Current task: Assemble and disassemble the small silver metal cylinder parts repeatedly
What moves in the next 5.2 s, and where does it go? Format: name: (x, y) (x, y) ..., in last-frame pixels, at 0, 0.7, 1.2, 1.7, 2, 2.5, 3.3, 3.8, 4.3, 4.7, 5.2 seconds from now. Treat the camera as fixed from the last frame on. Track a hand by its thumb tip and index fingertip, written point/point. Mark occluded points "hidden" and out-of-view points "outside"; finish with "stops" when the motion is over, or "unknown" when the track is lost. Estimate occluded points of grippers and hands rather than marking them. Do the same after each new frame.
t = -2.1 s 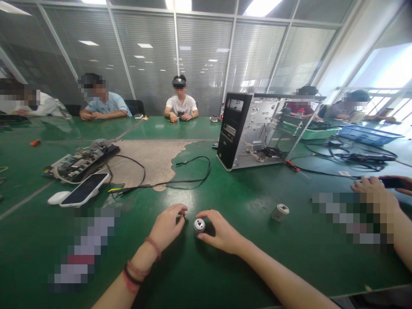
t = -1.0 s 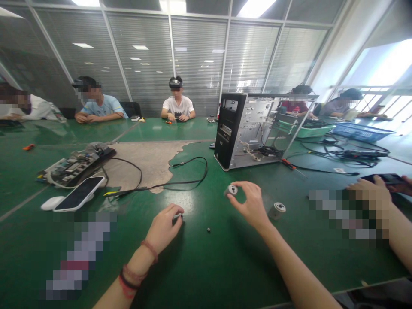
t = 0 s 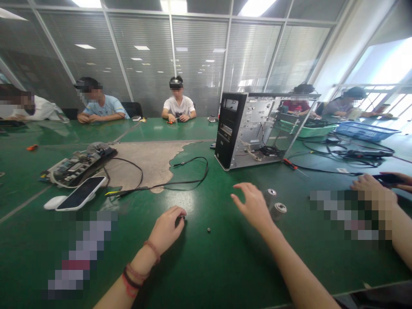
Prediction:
silver metal cylinder: (278, 212) (278, 212) (278, 212) (278, 212) (278, 212) (278, 212) (273, 211) (226, 202) (208, 217) stops
tiny dark metal gear: (209, 229) (224, 201) (272, 188) (271, 190) (271, 190) hidden hidden hidden hidden hidden hidden
right hand: (235, 196)/(235, 189) (227, 205)/(224, 204) (275, 188)/(274, 189) (275, 191)/(274, 191) (274, 191)/(272, 191) (277, 193)/(278, 187) (271, 216)/(279, 203) (227, 203)/(229, 191) (210, 210)/(207, 209) (210, 208)/(203, 219) (211, 207)/(204, 219)

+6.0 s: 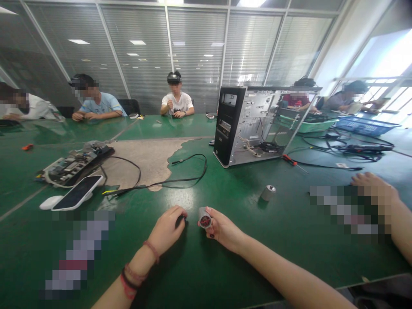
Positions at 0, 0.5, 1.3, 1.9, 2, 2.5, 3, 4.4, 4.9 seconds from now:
silver metal cylinder: (205, 218) (205, 216) (202, 223) (201, 225) (200, 225) (199, 230) (195, 223) (194, 227) (195, 228)
tiny dark metal gear: hidden hidden hidden hidden hidden hidden hidden (193, 221) (236, 203)
left hand: (183, 219)/(188, 220) (184, 220)/(189, 221) (187, 226)/(195, 222) (196, 234)/(197, 217) (197, 234)/(198, 218) (201, 234)/(203, 221) (193, 227)/(199, 217) (194, 236)/(198, 219) (192, 242)/(197, 220)
right hand: (206, 208)/(205, 216) (207, 206)/(205, 214) (201, 236)/(203, 220) (198, 236)/(200, 213) (197, 235)/(199, 212) (198, 244)/(201, 216) (205, 233)/(201, 219) (197, 224)/(193, 222) (236, 202)/(236, 205)

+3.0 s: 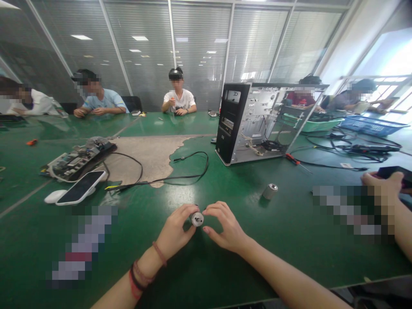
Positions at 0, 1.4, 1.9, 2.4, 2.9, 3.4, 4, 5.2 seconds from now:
silver metal cylinder: (196, 219) (195, 223) (196, 224) (196, 223) (196, 223) (197, 223) (197, 223) (278, 202)
tiny dark metal gear: hidden (195, 217) (237, 200) (245, 205) stops
left hand: (194, 223)/(201, 213) (196, 231)/(199, 215) (193, 237)/(198, 216) (187, 235)/(195, 214) (179, 220)/(189, 214) (181, 216)/(188, 213) (182, 217)/(188, 214) (182, 217)/(188, 216)
right hand: (206, 229)/(203, 215) (199, 220)/(194, 218) (238, 200)/(237, 202) (248, 207)/(246, 208) (219, 215)/(211, 205) (198, 231)/(196, 212) (197, 232)/(196, 218) (278, 201)/(281, 198)

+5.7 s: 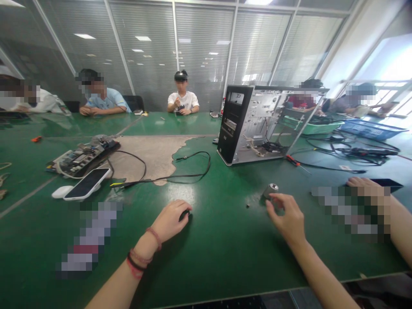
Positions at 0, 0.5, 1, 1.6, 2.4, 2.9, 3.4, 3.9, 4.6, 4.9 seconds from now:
silver metal cylinder: (271, 191) (271, 191) (271, 191) (271, 191) (271, 191) (270, 191) (272, 188) (234, 184) (202, 219) (200, 220)
tiny dark metal gear: (247, 205) (248, 207) (291, 194) (283, 195) hidden hidden hidden hidden hidden hidden
left hand: (187, 214)/(192, 213) (187, 215)/(192, 214) (186, 215)/(192, 215) (187, 215)/(192, 215) (187, 216)/(192, 216) (187, 217)/(191, 217) (187, 216)/(192, 216) (187, 217)/(191, 218) (201, 228)/(202, 210) (198, 225)/(203, 209)
right hand: (269, 202)/(271, 196) (250, 208)/(249, 207) (292, 196)/(293, 195) (286, 197)/(287, 197) (273, 189)/(277, 182) (268, 189)/(273, 188) (270, 186)/(274, 183) (237, 187)/(244, 174) (202, 228)/(204, 211) (205, 228)/(203, 210)

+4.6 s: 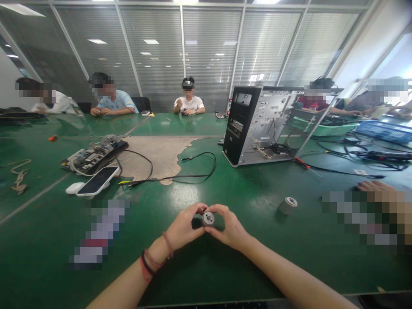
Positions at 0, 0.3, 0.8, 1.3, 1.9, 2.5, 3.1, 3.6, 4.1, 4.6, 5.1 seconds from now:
silver metal cylinder: (208, 220) (206, 220) (204, 219) (209, 216) (207, 217) (214, 210) (215, 208) (217, 207) (210, 211) (206, 216) (210, 216)
left hand: (207, 228)/(208, 211) (204, 225)/(209, 209) (205, 226)/(211, 207) (211, 228)/(215, 206) (205, 216)/(209, 205) (197, 208)/(200, 201) (197, 210)/(201, 201) (197, 211)/(201, 202) (198, 212)/(203, 206) (200, 213)/(204, 209) (200, 215)/(206, 211)
right hand: (208, 229)/(210, 211) (211, 228)/(209, 211) (209, 227)/(207, 212) (211, 226)/(212, 202) (211, 215)/(211, 204) (217, 203)/(211, 203) (218, 202)/(212, 206) (219, 201)/(214, 206) (214, 209)/(215, 200) (209, 227)/(205, 214) (211, 225)/(208, 209)

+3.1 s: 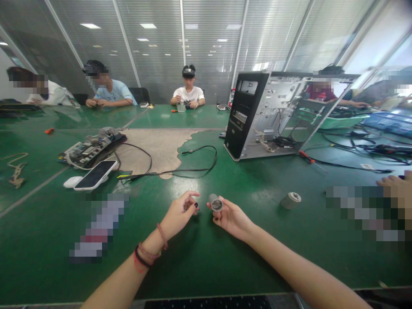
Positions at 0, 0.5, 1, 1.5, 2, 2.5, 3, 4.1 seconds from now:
silver metal cylinder: (216, 203) (217, 202) (210, 206) (206, 212) (210, 212) (208, 214) (207, 215) (206, 217)
left hand: (197, 205)/(201, 197) (197, 206)/(201, 197) (197, 208)/(202, 201) (199, 208)/(204, 204) (199, 211)/(205, 206) (201, 217)/(208, 208) (197, 223)/(210, 209) (205, 224)/(210, 216)
right hand: (218, 197)/(213, 201) (219, 196)/(215, 201) (215, 205)/(216, 195) (209, 223)/(205, 209) (211, 221)/(208, 205) (208, 224)/(207, 209) (206, 226)/(206, 212) (211, 217)/(207, 214)

